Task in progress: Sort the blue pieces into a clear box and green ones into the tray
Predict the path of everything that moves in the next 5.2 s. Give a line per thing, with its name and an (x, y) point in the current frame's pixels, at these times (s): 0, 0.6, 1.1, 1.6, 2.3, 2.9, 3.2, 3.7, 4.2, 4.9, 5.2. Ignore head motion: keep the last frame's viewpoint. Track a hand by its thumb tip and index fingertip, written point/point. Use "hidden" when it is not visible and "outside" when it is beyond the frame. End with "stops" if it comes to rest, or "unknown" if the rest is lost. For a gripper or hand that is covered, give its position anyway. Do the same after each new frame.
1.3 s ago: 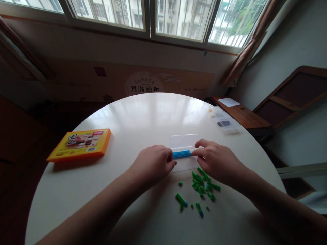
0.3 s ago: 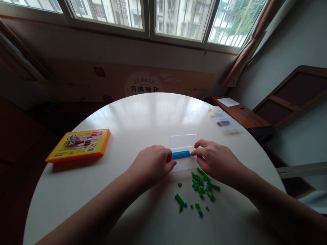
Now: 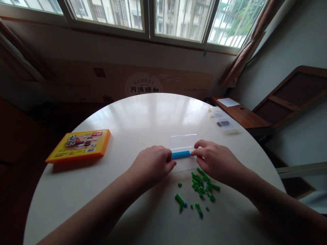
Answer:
small blue piece: (201, 215) (201, 215) (201, 215) (201, 215) (201, 215) (201, 215) (201, 215) hidden hidden (197, 158) (188, 160)
left hand: (175, 163)/(168, 167) (175, 163)/(169, 168) (173, 162)/(166, 166) (174, 162)/(164, 167) (198, 206)/(195, 216) (202, 209)/(196, 217) (200, 204)/(193, 214) (181, 161)/(182, 165) (179, 159)/(180, 163) (174, 167)/(175, 172) (175, 174)/(174, 178)
right hand: (196, 157)/(191, 158) (199, 156)/(192, 157) (193, 200)/(196, 206) (214, 174)/(210, 181) (221, 184)/(219, 193) (224, 183)/(222, 192) (227, 178)/(224, 186) (216, 212)/(225, 220) (212, 207)/(221, 216) (204, 161)/(201, 164) (192, 162)/(195, 167)

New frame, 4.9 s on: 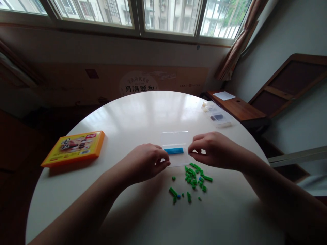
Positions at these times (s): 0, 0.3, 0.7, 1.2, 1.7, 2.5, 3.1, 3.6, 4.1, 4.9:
small blue piece: (189, 153) (181, 156) (183, 155) (184, 154) (185, 153) (185, 152) (185, 151) (185, 153) hidden hidden
left hand: (167, 163)/(168, 167) (168, 170)/(167, 173) stops
right hand: (194, 155)/(192, 158) (184, 157)/(188, 162) (190, 159)/(182, 163) (190, 152)/(187, 157) (190, 155)/(187, 159) (190, 151)/(187, 153) (190, 153)/(185, 153) (191, 157)/(188, 158) (191, 158)/(188, 157) (192, 157)/(185, 151)

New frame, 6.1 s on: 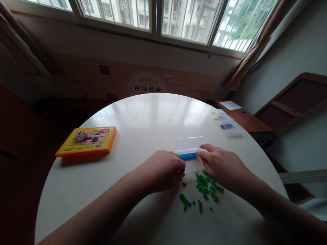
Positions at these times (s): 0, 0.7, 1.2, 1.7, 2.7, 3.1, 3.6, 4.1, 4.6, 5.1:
left hand: (181, 173)/(178, 179) (181, 173)/(178, 179) (180, 173)/(178, 179) (181, 174)/(178, 180) (189, 197)/(188, 208) (190, 198)/(188, 206) (189, 200)/(187, 208) (187, 190)/(185, 200) (168, 165)/(167, 169) (178, 161)/(173, 166)
right hand: (203, 159)/(197, 155) (202, 158)/(197, 157) (202, 158)/(196, 156) (212, 155)/(203, 153) (226, 180)/(223, 189) (218, 183)/(220, 190) (218, 184)/(221, 191) (218, 183)/(223, 190) (220, 185)/(222, 193) (220, 186)/(224, 193)

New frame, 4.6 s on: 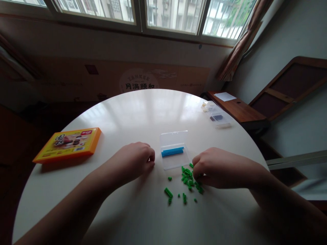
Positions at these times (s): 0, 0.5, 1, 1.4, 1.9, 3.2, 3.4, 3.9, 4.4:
left hand: (152, 163)/(152, 167) (161, 158)/(157, 164) (166, 162)/(165, 166) (167, 166)/(168, 167) (168, 170)/(165, 175) stops
right hand: (203, 179)/(204, 186) (203, 179)/(207, 186) (205, 180)/(206, 187) (189, 157)/(187, 161) (188, 156)/(182, 158) (192, 154)/(185, 155) (193, 154)/(185, 154) (191, 152)/(186, 155) (190, 151)/(182, 151)

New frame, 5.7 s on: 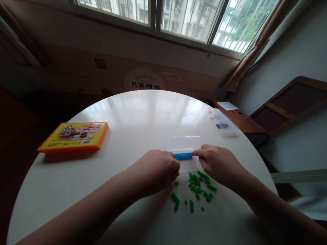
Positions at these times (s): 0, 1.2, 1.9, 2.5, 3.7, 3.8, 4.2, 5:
small blue piece: hidden (159, 166) (172, 164) (182, 163) hidden hidden hidden hidden
left hand: (175, 173)/(172, 180) (156, 166)/(160, 167) (178, 161)/(179, 164) (176, 161)/(176, 164) (177, 171)/(174, 168) stops
right hand: (198, 156)/(190, 155) (219, 150)/(212, 157) (209, 155)/(200, 158) (198, 164)/(186, 165) (201, 158)/(193, 161) (200, 158)/(193, 162) (199, 157)/(194, 160) (199, 156)/(191, 157)

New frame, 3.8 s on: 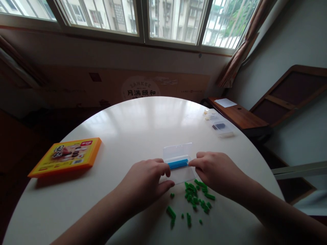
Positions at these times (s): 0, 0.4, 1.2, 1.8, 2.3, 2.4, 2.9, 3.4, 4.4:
clear plastic hinged box: (179, 165) (179, 165) (179, 165) (179, 165) (179, 165) (178, 164) (177, 167) (178, 168) (188, 153)
row of blue pieces: (177, 164) (177, 164) (177, 164) (177, 164) (177, 164) (177, 164) (178, 162) (177, 163) (183, 150)
left hand: (171, 184)/(169, 180) (171, 183)/(169, 179) (171, 183)/(169, 180) (171, 182)/(168, 180) (172, 181)/(174, 141) (172, 178)/(176, 144) (172, 182)/(176, 173) (172, 182)/(175, 174) (165, 157)/(167, 146)
right hand: (196, 166)/(190, 170) (194, 165)/(190, 169) (194, 164)/(187, 165) (198, 149)/(190, 133) (192, 146)/(182, 141) (191, 149)/(183, 146) (195, 183)/(185, 172) (193, 184)/(181, 171) (196, 164)/(190, 156)

